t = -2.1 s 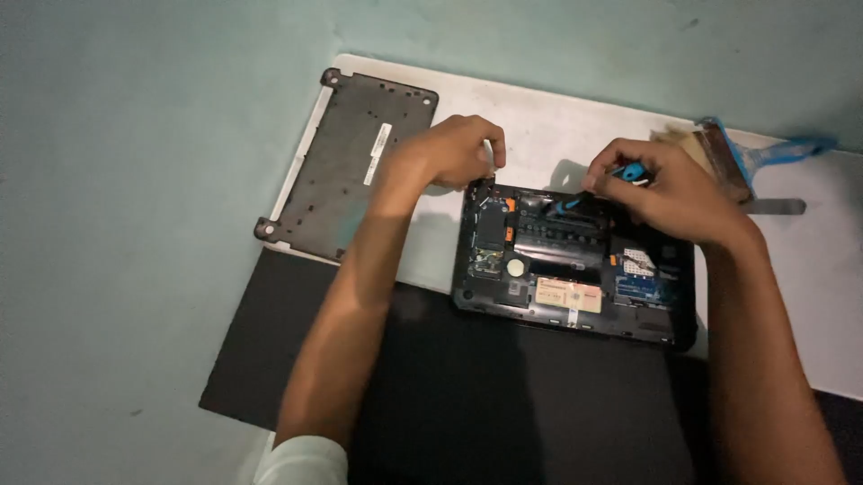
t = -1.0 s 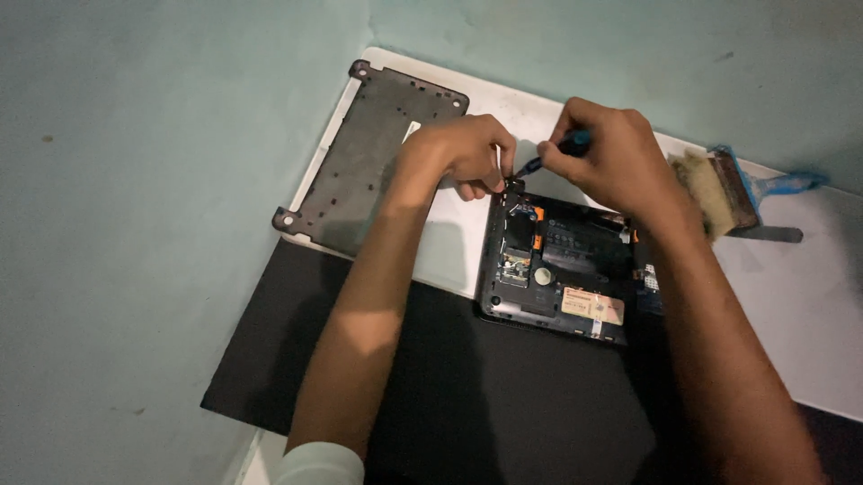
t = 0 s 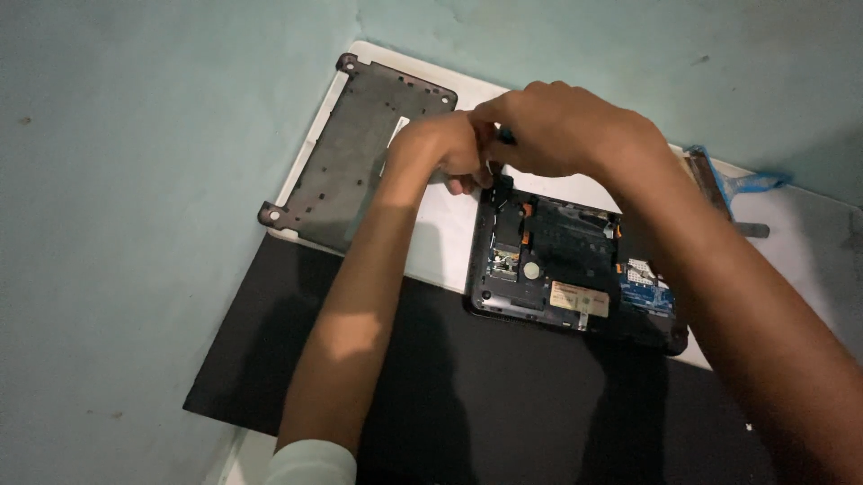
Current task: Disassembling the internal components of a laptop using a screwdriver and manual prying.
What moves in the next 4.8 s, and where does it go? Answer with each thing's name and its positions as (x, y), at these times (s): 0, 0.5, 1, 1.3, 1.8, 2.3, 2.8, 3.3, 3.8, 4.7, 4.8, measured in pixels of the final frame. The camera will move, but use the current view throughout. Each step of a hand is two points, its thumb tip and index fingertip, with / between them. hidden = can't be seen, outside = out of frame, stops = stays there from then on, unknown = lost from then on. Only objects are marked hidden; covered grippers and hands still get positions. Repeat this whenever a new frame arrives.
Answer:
blue and black screwdriver: (502, 140) (510, 145) (508, 158) (512, 142) (519, 141) stops
left hand: (487, 186)/(479, 186) (487, 185)/(487, 180) (485, 180)/(493, 182) (486, 182)/(489, 176) (478, 180)/(492, 178) (480, 178)/(494, 177) (479, 176)/(493, 176) (484, 177)/(496, 170) (475, 185)/(494, 178) (481, 179)/(484, 176) (488, 178)/(491, 165)
right hand: (491, 147)/(486, 153) (520, 121)/(545, 157) (518, 154)/(522, 147) (504, 135)/(500, 111) (525, 157)/(510, 123) (505, 129)/(524, 126) (522, 154)/(506, 127) (503, 125)/(524, 118) (521, 160)/(509, 122) (509, 131)/(518, 123) (510, 132)/(517, 119)

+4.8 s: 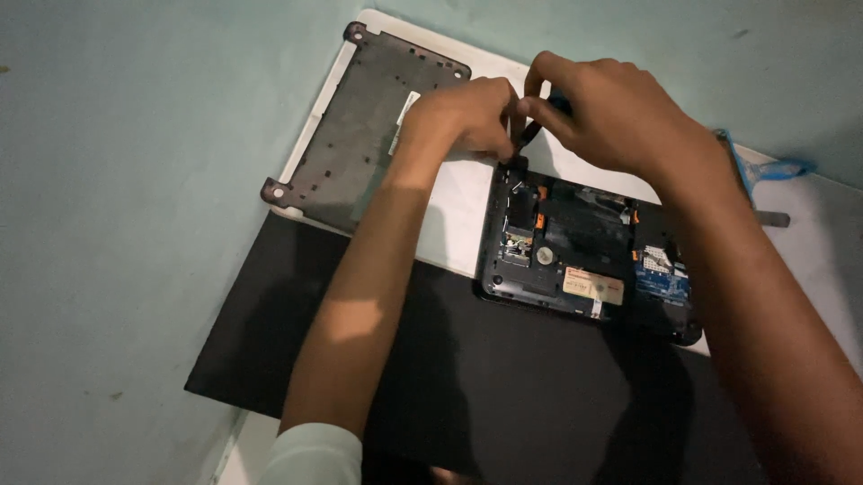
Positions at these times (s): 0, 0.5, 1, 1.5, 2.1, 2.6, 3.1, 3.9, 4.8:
black laptop with exposed internals: (595, 255) (596, 257) (596, 257) (596, 257) (596, 257) (596, 257) (590, 250) (581, 207) (606, 202)
blue and black screwdriver: (541, 120) (644, 103) (737, 136) (720, 152) (648, 167) (675, 183) (661, 183) (628, 198) (651, 167)
left hand: (502, 157)/(505, 144) (502, 117)/(499, 120) (491, 131)/(487, 129) (409, 123)/(412, 127) (546, 152)/(572, 158) (522, 200)/(529, 168) (517, 179)/(517, 167) (542, 137)/(550, 100) (569, 101)/(552, 95)
right hand: (528, 108)/(536, 95) (656, 78)/(665, 83) (768, 111)/(766, 114) (740, 128)/(748, 132) (648, 151)/(663, 157) (667, 168)/(672, 165) (652, 167)/(657, 164) (619, 190)/(624, 183) (652, 152)/(659, 159)

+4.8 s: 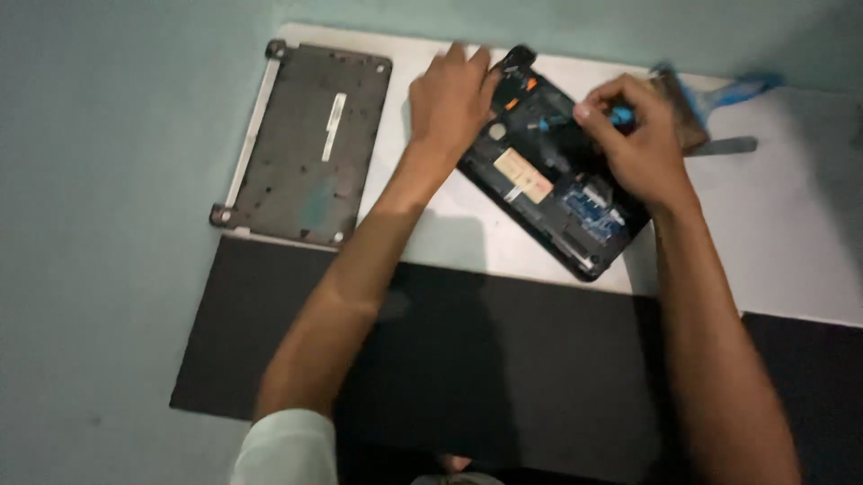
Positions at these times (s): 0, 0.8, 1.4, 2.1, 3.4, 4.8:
black laptop with exposed internals: (556, 164) (561, 184) (558, 185) (560, 185) (559, 184) (566, 187)
blue and black screwdriver: (583, 121) (539, 136) (517, 140) (506, 140) (501, 149) hidden
left hand: (497, 71)/(481, 69) (491, 119)/(498, 88) (482, 118)/(497, 87) (485, 128)/(493, 93) (490, 136)/(488, 88) (487, 135)/(490, 94)
right hand: (580, 106)/(588, 112) (505, 150)/(525, 127) (499, 146)/(502, 128) (491, 148)/(490, 126) (481, 154)/(473, 148) (482, 144)/(488, 135)

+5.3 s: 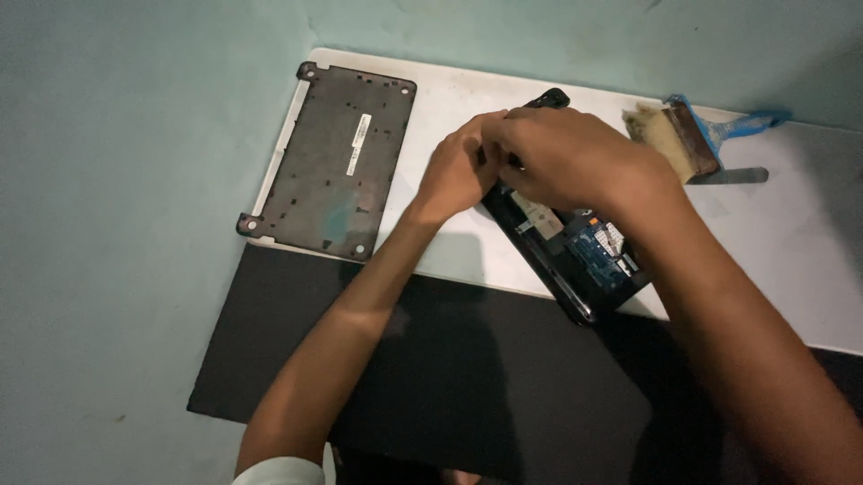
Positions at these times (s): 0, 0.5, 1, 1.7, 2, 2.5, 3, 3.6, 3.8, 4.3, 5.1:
left hand: (501, 148)/(509, 110) (509, 152)/(507, 133) (510, 152)/(510, 123) (512, 151)/(511, 115) (509, 152)/(517, 120) (510, 150)/(515, 126) (503, 166)/(509, 140) (506, 210)/(508, 176) (508, 212)/(510, 179) (499, 202)/(512, 170) (491, 202)/(500, 178)
right hand: (508, 171)/(502, 165) (507, 180)/(487, 152) (498, 173)/(496, 144) (499, 169)/(492, 152) (505, 160)/(511, 152) (507, 184)/(496, 160) (498, 172)/(513, 155) (510, 185)/(500, 149) (521, 175)/(517, 152) (493, 179)/(496, 142) (496, 172)/(507, 138)

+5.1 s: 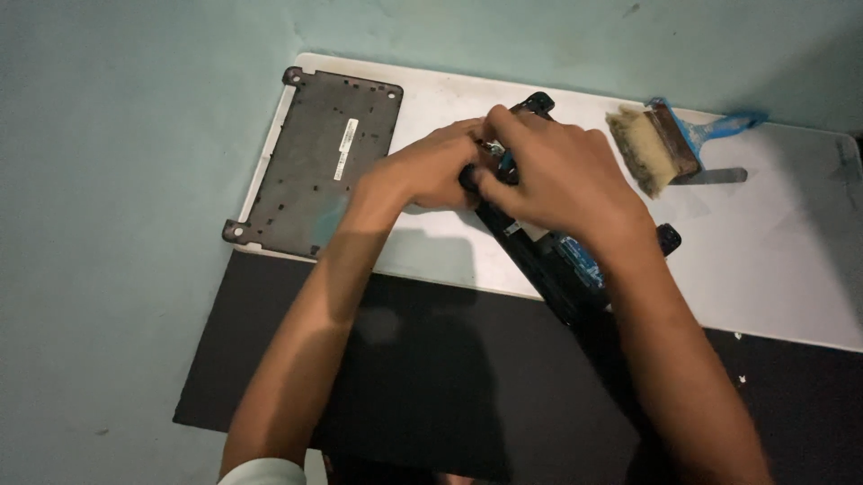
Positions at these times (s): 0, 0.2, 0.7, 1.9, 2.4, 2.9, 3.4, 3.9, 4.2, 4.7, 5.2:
blue and black screwdriver: (506, 163) (510, 170) (513, 159) (544, 129) (494, 136) (493, 136) (495, 136) (472, 123) (459, 115) (452, 112) (468, 112)
left hand: (479, 205)/(488, 181) (487, 206)/(500, 174) (489, 204)/(493, 181) (435, 142)/(457, 145) (422, 147)/(443, 161) (428, 151)/(439, 163) (434, 149)/(438, 158) (430, 152)/(432, 159) (423, 153)/(428, 157) (441, 181)/(444, 152) (436, 178)/(453, 146)
right hand: (483, 176)/(493, 142) (496, 185)/(489, 156) (501, 168)/(494, 137) (523, 122)/(528, 116) (486, 127)/(489, 127) (486, 129)/(487, 129) (482, 133)/(483, 129) (443, 95)/(491, 121) (451, 128)/(440, 113) (422, 125)/(450, 104) (447, 97)/(471, 90)

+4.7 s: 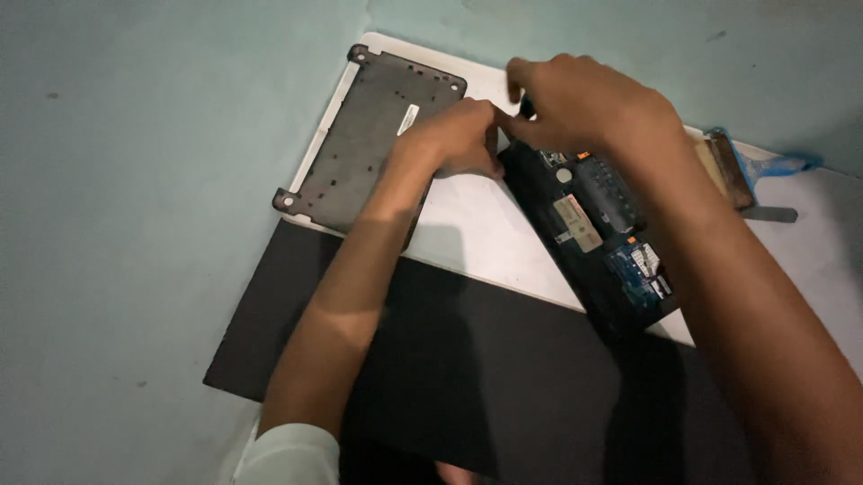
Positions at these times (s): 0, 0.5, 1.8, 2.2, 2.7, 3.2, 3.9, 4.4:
blue and black screwdriver: (526, 109) (539, 111) (537, 109) (530, 111) (540, 107) (542, 105) (690, 123) (738, 147)
left hand: (496, 177)/(501, 149) (492, 173)/(511, 144) (492, 153)/(507, 150) (494, 153)/(499, 151) (496, 152)/(505, 153) (500, 145)/(499, 153) (422, 123)/(423, 133) (561, 169)/(564, 130)
right hand: (495, 118)/(522, 101) (523, 94)/(544, 90) (528, 110)/(531, 93) (523, 132)/(520, 95) (521, 108)/(539, 90) (526, 101)/(531, 92) (704, 106)/(705, 102) (757, 126)/(752, 129)

